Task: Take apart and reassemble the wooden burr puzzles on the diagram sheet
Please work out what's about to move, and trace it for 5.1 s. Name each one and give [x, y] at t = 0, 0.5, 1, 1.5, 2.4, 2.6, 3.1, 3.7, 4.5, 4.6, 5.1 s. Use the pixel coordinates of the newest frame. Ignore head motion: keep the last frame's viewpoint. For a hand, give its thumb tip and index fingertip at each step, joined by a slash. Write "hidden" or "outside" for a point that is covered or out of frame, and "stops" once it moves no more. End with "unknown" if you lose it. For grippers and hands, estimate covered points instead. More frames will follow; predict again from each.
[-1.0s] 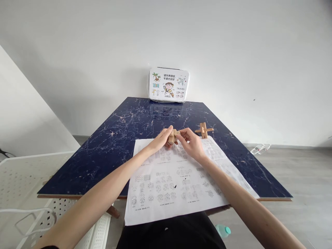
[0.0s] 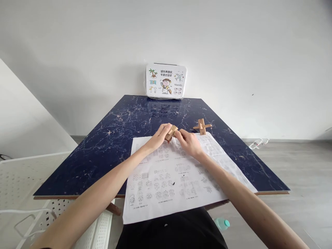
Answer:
pale notched wooden block: [170, 134] [170, 133] [170, 131] [172, 130] [171, 133] [171, 133] [156, 118] [155, 123] [152, 131] stops
pale notched wooden block: [170, 133] [169, 132] [168, 131] [170, 131] [168, 131] [168, 131] [170, 129] [173, 126] [175, 132] stops
pale notched wooden block: [173, 131] [172, 131] [171, 130] [173, 130] [173, 130] [174, 129] [173, 127] [176, 124] [172, 129] stops
right hand: [176, 131]/[183, 140] [175, 134]/[174, 134] [172, 135]/[173, 134] [175, 133]/[175, 132] [173, 137]/[172, 138] [173, 137]/[171, 136] [174, 133]/[175, 135] [175, 131]/[178, 135] stops

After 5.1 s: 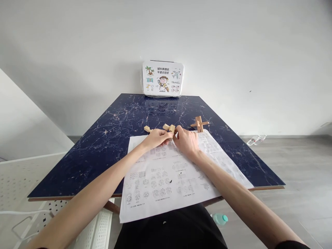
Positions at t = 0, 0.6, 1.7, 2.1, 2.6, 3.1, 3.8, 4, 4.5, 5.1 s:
pale notched wooden block: [147, 129] [147, 129] [147, 129] [147, 129] [159, 140] [157, 137] [145, 133] [142, 132] stops
pale notched wooden block: [171, 131] [145, 122] [155, 131] [155, 135] [155, 140] [147, 136] [135, 130] stops
pale notched wooden block: [168, 128] [171, 129] [169, 133] [167, 136] [166, 139] [155, 135] [139, 130] stops
left hand: [175, 134]/[167, 144] [148, 123]/[144, 129] [158, 131]/[149, 138] [160, 130]/[157, 131] [160, 126]/[159, 133] [165, 139]/[160, 135] [163, 132]/[162, 132] [170, 141]/[168, 142] [169, 141]/[167, 144] [172, 145]/[167, 143]
right hand: [175, 134]/[176, 135] [172, 134]/[177, 137] [171, 136]/[177, 139] [169, 140]/[176, 142] [164, 147]/[168, 141] [173, 139]/[169, 136] [172, 139]/[169, 139] [173, 140]/[171, 141] [173, 139]/[171, 141] [172, 136]/[170, 140]

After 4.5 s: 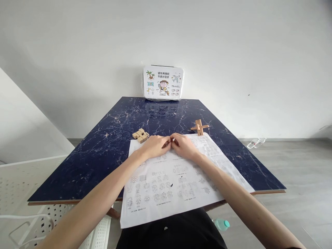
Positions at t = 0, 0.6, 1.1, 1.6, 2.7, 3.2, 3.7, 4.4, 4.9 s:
brown C-notched wooden slat: [199, 128] [199, 128] [199, 128] [199, 128] [177, 132] [171, 137] [171, 138] [167, 131] [166, 135]
brown C-notched wooden slat: [203, 127] [203, 127] [203, 127] [203, 127] [172, 127] [166, 136] [166, 136] [163, 131] [163, 134]
brown wooden slat with closed slot: [199, 127] [199, 127] [199, 127] [200, 127] [178, 127] [172, 133] [172, 134] [167, 131] [165, 135]
left hand: [170, 144]/[168, 147] [173, 148]/[168, 146] [170, 146]/[167, 144] [169, 142]/[166, 144] [166, 127]/[165, 126] [175, 145]/[176, 131] [175, 145]/[177, 131] [173, 141]/[169, 123] [173, 145]/[168, 123]
right hand: [174, 143]/[172, 145] [173, 140]/[171, 143] [174, 137]/[171, 139] [180, 128]/[187, 122] [181, 121]/[186, 136] [176, 127]/[186, 142] [175, 127]/[187, 143] [172, 129]/[174, 134] [170, 133]/[170, 134]

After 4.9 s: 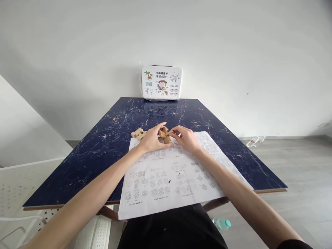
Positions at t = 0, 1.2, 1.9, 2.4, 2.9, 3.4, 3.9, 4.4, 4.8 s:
brown C-notched wooden slat: [165, 136] [165, 135] [171, 137] [177, 127] [171, 136] hidden hidden hidden hidden
left hand: [172, 145]/[168, 123] [172, 143]/[169, 124] [171, 141]/[174, 122] [166, 136]/[163, 116] [168, 137]/[163, 115] [172, 144]/[170, 121] [171, 143]/[171, 124] [171, 142]/[170, 126] [170, 135]/[168, 137]
right hand: [170, 134]/[169, 135] [170, 134]/[169, 135] [164, 143]/[168, 124] [172, 130]/[178, 119] [167, 142]/[168, 128] [170, 134]/[168, 136] [170, 135]/[169, 136] [170, 136]/[170, 137] [174, 129]/[173, 135]

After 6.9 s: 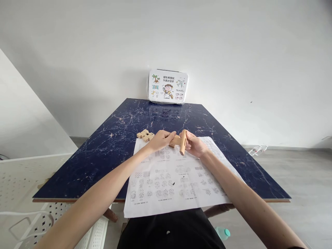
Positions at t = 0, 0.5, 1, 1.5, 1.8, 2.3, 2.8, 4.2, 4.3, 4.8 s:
brown C-notched wooden slat: hidden [175, 141] [175, 141] [168, 140] [168, 140] [165, 140] [164, 139] [156, 142] stops
brown C-notched wooden slat: [175, 140] [171, 132] [170, 141] [162, 140] [161, 140] [160, 139] [158, 139] [150, 142] stops
brown wooden slat with closed slot: [183, 142] [190, 136] [181, 143] [175, 143] [174, 142] [172, 142] [171, 142] [163, 144] stops
left hand: [179, 133]/[165, 142] [168, 127]/[163, 137] [169, 137]/[166, 142] [161, 132]/[153, 130] [157, 131]/[153, 129] [154, 131]/[151, 128] [154, 134]/[152, 127] [150, 126]/[150, 127] [152, 127]/[152, 128] [166, 158]/[171, 135]
right hand: [185, 133]/[185, 140] [190, 123]/[193, 135] [184, 134]/[186, 137] [177, 139]/[176, 139] [177, 140]/[176, 140] [174, 142]/[173, 141] [173, 143]/[172, 141] [171, 148]/[165, 144] [172, 148]/[165, 144] [173, 145]/[168, 144]

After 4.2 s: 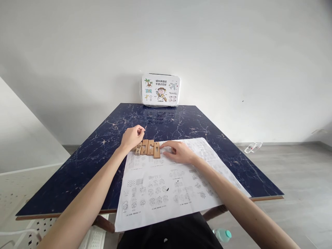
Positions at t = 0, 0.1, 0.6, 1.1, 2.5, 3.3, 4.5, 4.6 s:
pale notched wooden block: [139, 139] [139, 139] [139, 139] [139, 139] [139, 139] [132, 149] [133, 145] [133, 145]
left hand: [144, 132]/[145, 132] [146, 132]/[147, 133] [161, 163]/[165, 139] [162, 158]/[162, 141] [181, 164]/[184, 143] [139, 159]/[140, 134] [142, 153]/[139, 142] [142, 152]/[138, 142]
right hand: [166, 153]/[160, 149] [166, 152]/[160, 149] [168, 149]/[163, 148] [168, 149]/[163, 148] [170, 151]/[167, 152] [168, 150]/[164, 150] stops

